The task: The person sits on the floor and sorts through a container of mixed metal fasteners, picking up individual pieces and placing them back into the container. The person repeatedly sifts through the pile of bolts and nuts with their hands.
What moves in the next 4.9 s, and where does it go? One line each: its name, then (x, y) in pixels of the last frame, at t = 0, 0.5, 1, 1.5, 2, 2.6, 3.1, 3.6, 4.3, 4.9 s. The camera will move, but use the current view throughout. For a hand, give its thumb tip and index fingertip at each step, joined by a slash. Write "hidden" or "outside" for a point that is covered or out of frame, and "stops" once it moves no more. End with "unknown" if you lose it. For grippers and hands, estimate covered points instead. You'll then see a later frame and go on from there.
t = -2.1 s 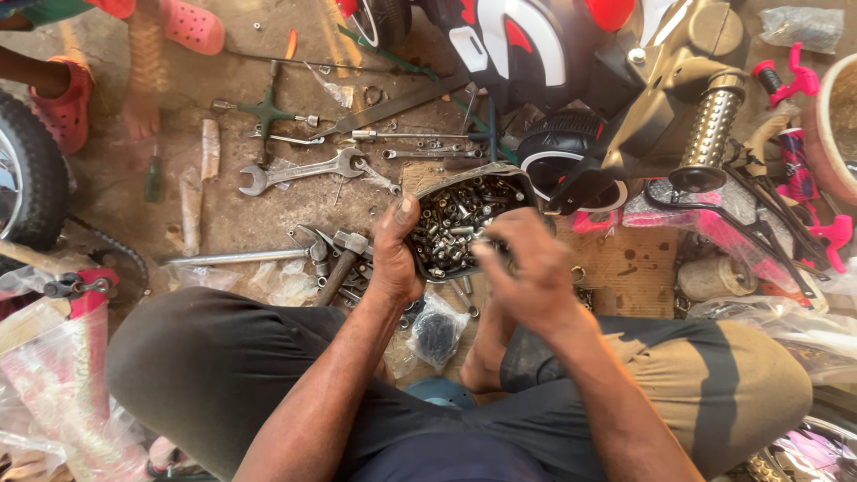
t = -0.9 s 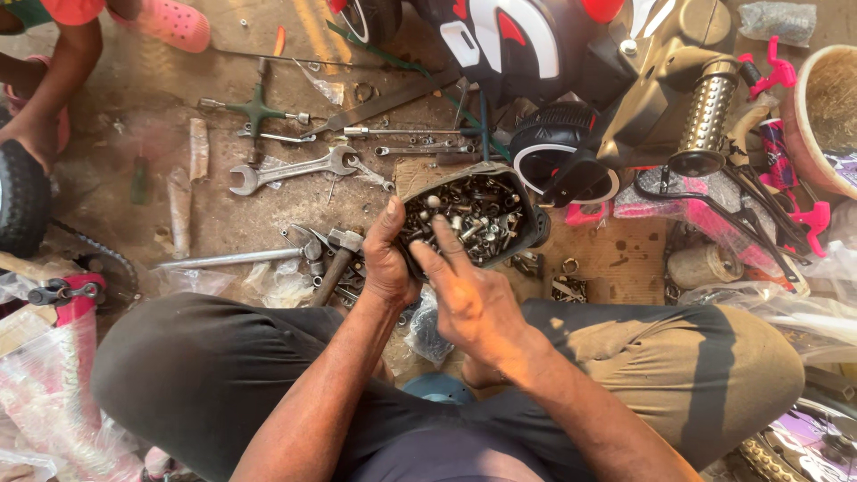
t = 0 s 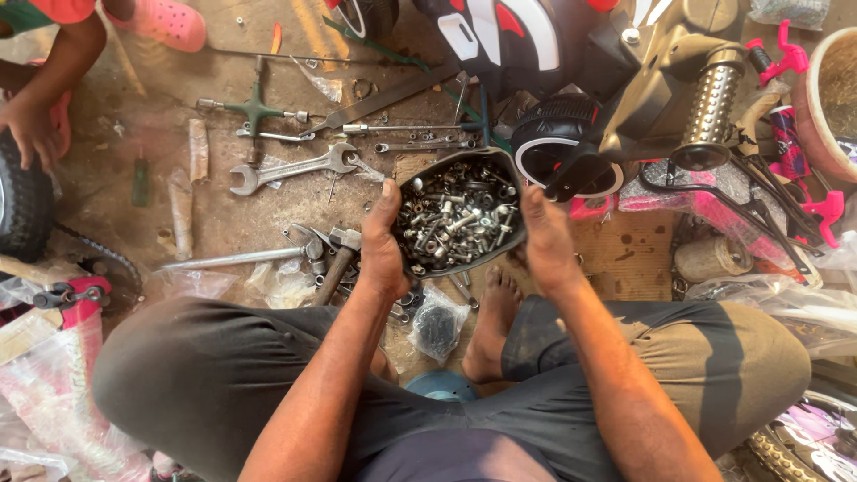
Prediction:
black plastic container of nuts and bolts: (461, 213) (468, 222) (463, 211) (458, 222) (460, 211) (461, 219) (460, 217) (471, 214) (472, 227) (467, 224)
left hand: (387, 186)/(420, 191) (400, 194)/(406, 177) (392, 185)/(404, 173) (393, 191)/(402, 179) (393, 190)/(405, 183) (408, 194)/(413, 187) (392, 195)/(408, 186) (400, 194)/(412, 185) (411, 197)/(420, 191) (399, 194)/(416, 193)
right hand: (536, 193)/(501, 181) (516, 217)/(517, 188) (523, 217)/(519, 182) (514, 212)/(514, 179) (538, 191)/(511, 170) (498, 212)/(504, 200) (522, 212)/(524, 205) (567, 254)/(571, 235) (478, 242)/(483, 234) (491, 224)/(489, 208)

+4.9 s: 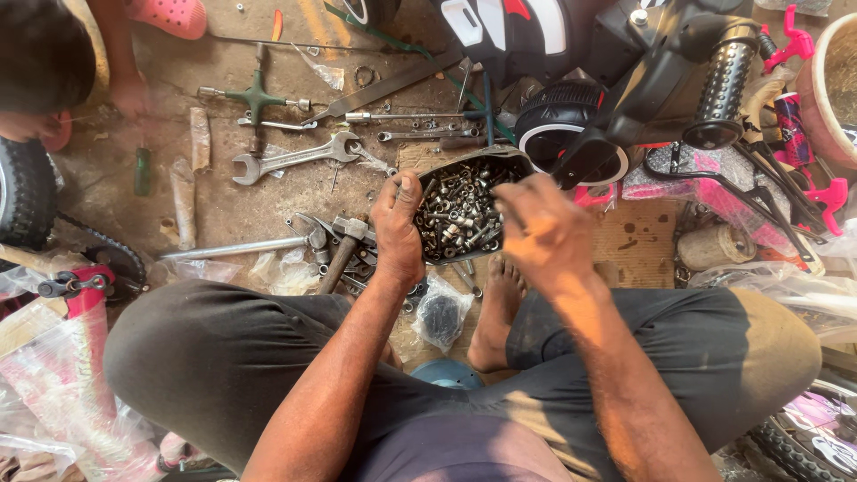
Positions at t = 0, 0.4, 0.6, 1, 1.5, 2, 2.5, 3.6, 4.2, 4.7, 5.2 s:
left hand: (405, 176)/(421, 176) (409, 179)/(424, 181) (409, 181)/(426, 179) (406, 178)/(426, 177) (400, 173)/(426, 176) (461, 193)/(408, 159) (435, 176)/(411, 157) (418, 173)/(413, 148) (405, 161)/(407, 148) (384, 160)/(403, 150) (385, 160)/(406, 151)
right hand: (499, 204)/(497, 187) (474, 205)/(475, 188) (486, 205)/(493, 188) (535, 177)/(536, 167) (547, 164)/(518, 172) (522, 176)/(509, 194) (527, 176)/(506, 176) (526, 194)/(515, 188) (520, 188)/(501, 201) (515, 187)/(502, 207) (520, 183)/(507, 206)

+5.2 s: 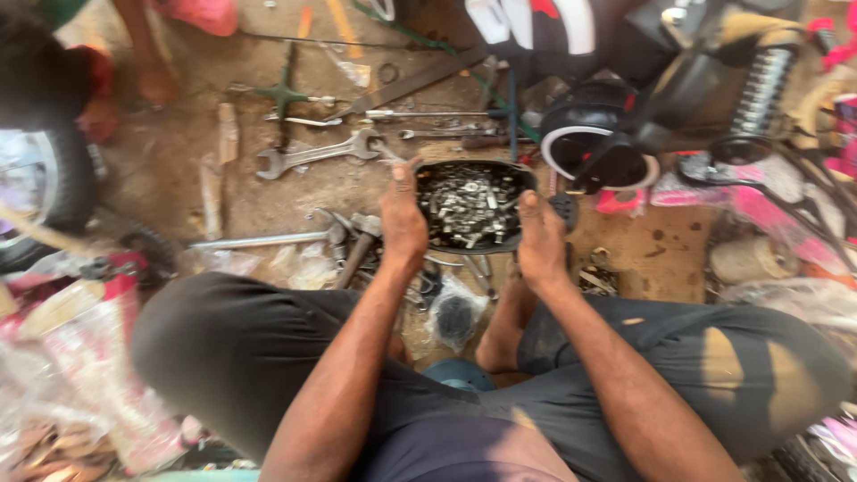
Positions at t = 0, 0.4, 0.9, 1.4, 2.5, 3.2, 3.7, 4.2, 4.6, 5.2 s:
black plastic container of nuts and bolts: (474, 206) (482, 201) (479, 215) (476, 209) (487, 209) (490, 209) (480, 210) (479, 207) (489, 203) (499, 209)
left hand: (397, 170)/(419, 160) (416, 174)/(422, 150) (417, 176)/(424, 159) (411, 177)/(421, 162) (428, 182)/(433, 159) (431, 178)/(432, 157) (409, 174)/(423, 165) (411, 175)/(420, 165) (427, 183)/(431, 165) (435, 182)/(440, 160)
right hand: (531, 195)/(519, 217) (544, 197)/(527, 192) (539, 206)/(529, 206) (532, 206)/(523, 197) (541, 209)/(530, 206) (546, 204)/(535, 193) (539, 198)/(525, 187) (537, 193)/(520, 209) (549, 201)/(539, 198) (553, 210)/(542, 201)

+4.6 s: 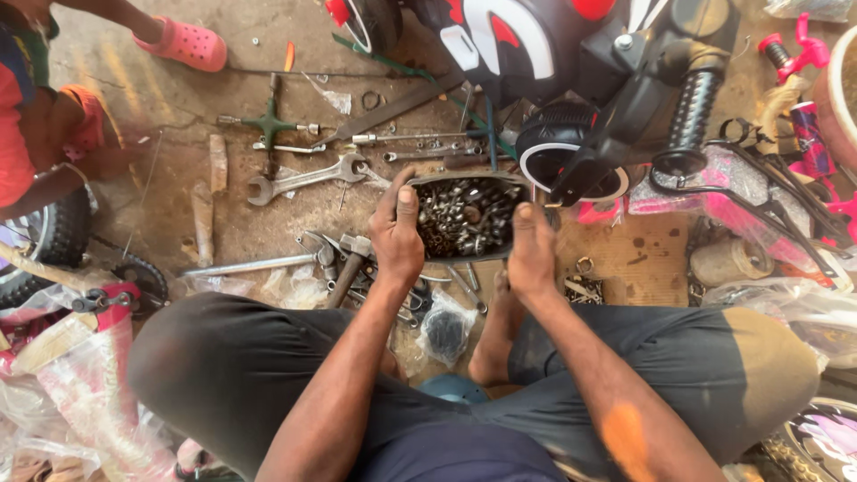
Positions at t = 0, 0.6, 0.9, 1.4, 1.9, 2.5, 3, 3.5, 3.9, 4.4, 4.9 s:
left hand: (406, 200)/(411, 182) (412, 198)/(418, 178) (414, 202)/(423, 180) (389, 193)/(410, 184) (379, 190)/(407, 181) (412, 191)/(415, 181) (384, 193)/(412, 181) (406, 200)/(405, 180) (448, 220)/(416, 169) (407, 188)/(411, 173) (404, 188)/(407, 180)
right hand: (523, 212)/(516, 210) (527, 221)/(519, 212) (527, 221)/(519, 219) (518, 212)/(503, 215) (514, 206)/(504, 224) (523, 205)/(514, 218) (521, 203)/(515, 225) (513, 204)/(503, 214) (524, 203)/(510, 206) (518, 206)/(508, 224) (512, 207)/(500, 213)

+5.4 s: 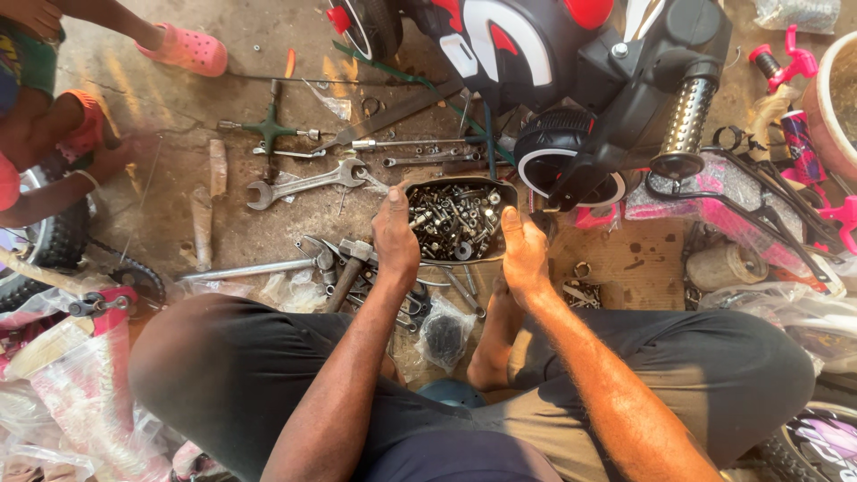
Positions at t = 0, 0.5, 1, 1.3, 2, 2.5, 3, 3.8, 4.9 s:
black plastic container of nuts and bolts: (458, 221) (466, 222) (475, 232) (477, 251) (468, 248) (454, 262) (437, 260) (443, 239) (445, 231)
left hand: (394, 191)/(406, 181) (393, 193)/(415, 178) (412, 200)/(424, 185) (427, 221)/(426, 210) (421, 214)/(414, 210) (434, 247)/(411, 240) (407, 234)/(388, 230) (412, 229)/(392, 204) (389, 207)/(391, 195)
right hand: (511, 210)/(504, 238) (513, 216)/(511, 236) (520, 230)/(514, 226) (522, 240)/(511, 254) (504, 246)/(499, 257) (487, 256)/(485, 262) (469, 255)/(472, 274) (473, 236)/(471, 239) (483, 232)/(483, 213)

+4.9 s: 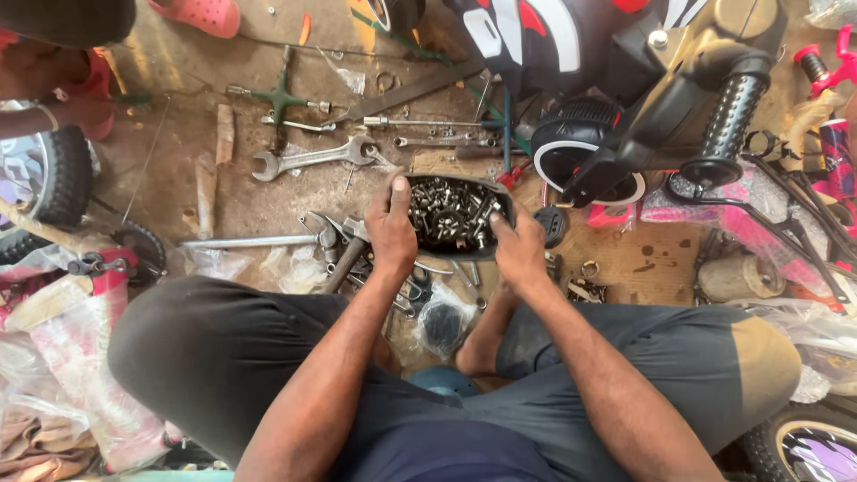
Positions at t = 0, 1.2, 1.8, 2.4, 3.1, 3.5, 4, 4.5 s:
left hand: (400, 184)/(402, 172) (390, 181)/(404, 165) (374, 178)/(404, 164) (375, 177)/(401, 163) (395, 175)/(403, 167) (391, 175)/(400, 167) stops
right hand: (495, 218)/(497, 199) (498, 211)/(497, 197) (499, 208)/(493, 203) (499, 209)/(493, 202) (500, 229)/(496, 196) (499, 230)/(496, 196) (525, 190)/(491, 190) (554, 174)/(493, 187)

